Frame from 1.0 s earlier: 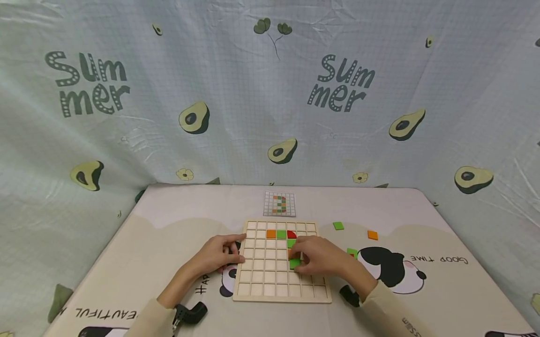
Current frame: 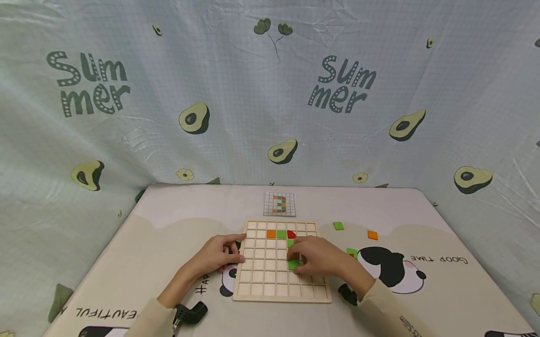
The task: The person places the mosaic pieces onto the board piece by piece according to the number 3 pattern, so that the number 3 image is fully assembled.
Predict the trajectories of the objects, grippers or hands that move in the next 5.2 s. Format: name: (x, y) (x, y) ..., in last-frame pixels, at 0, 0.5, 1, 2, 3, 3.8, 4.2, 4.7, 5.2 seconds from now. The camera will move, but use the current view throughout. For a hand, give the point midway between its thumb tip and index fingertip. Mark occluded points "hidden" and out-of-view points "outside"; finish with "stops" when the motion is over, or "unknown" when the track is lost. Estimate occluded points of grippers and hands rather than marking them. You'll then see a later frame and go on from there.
red quarter-circle tile: (352, 256) (352, 256) (352, 256) (352, 256) (352, 256) (347, 259) (343, 260) stops
right hand: (287, 267) (287, 266) (287, 267) (292, 261) (341, 250) (343, 259) (339, 261) stops

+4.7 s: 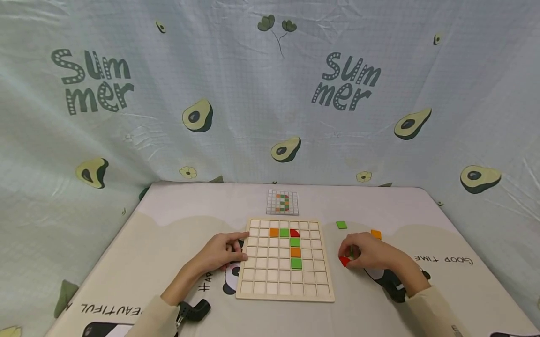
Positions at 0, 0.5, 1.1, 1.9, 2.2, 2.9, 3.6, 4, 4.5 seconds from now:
red quarter-circle tile: (345, 260) (344, 260) (343, 255) (343, 249) (346, 249) (344, 250) (341, 247) (338, 248) (327, 252)
right hand: (340, 262) (338, 261) (337, 257) (336, 254) (339, 252) (337, 253) (336, 251) (332, 252) (322, 255)

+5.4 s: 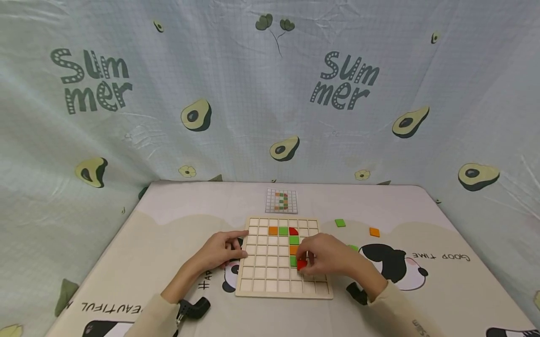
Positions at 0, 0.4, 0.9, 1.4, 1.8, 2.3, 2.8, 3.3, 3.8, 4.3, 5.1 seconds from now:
right hand: (296, 268) (291, 272) (291, 274) (289, 275) (290, 276) (290, 276) (291, 274) (291, 273) (294, 267) (304, 254) (323, 237)

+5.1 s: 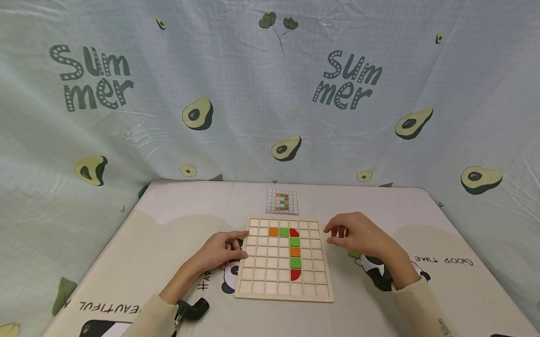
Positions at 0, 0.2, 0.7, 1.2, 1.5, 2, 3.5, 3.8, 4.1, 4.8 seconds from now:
green square tile: (354, 254) (354, 254) (354, 254) (354, 252) (353, 251) (350, 247) (324, 245) (321, 246) (318, 246) (309, 249)
right hand: (323, 239) (333, 237) (347, 250) (349, 255) (348, 254) (345, 250) (319, 247) (316, 247) (313, 248) (304, 251)

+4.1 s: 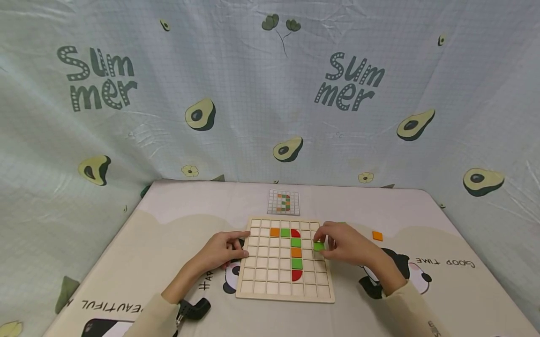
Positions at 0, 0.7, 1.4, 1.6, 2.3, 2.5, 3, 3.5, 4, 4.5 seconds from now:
green square tile: (319, 247) (311, 249) (297, 261) (293, 266) (287, 274) stops
right hand: (314, 249) (306, 252) (291, 264) (287, 268) (281, 276) stops

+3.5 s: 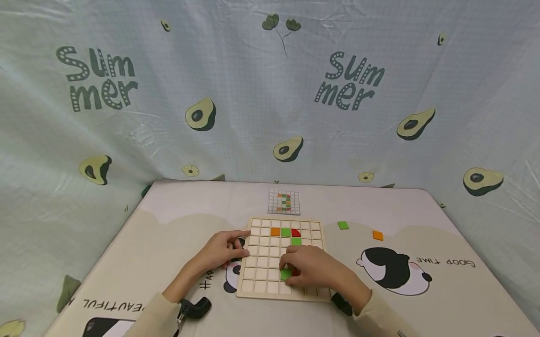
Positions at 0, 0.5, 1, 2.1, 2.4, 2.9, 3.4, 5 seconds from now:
right hand: (280, 278) (280, 278) (279, 278) (291, 258) (299, 250) (317, 239) (346, 233) (372, 237)

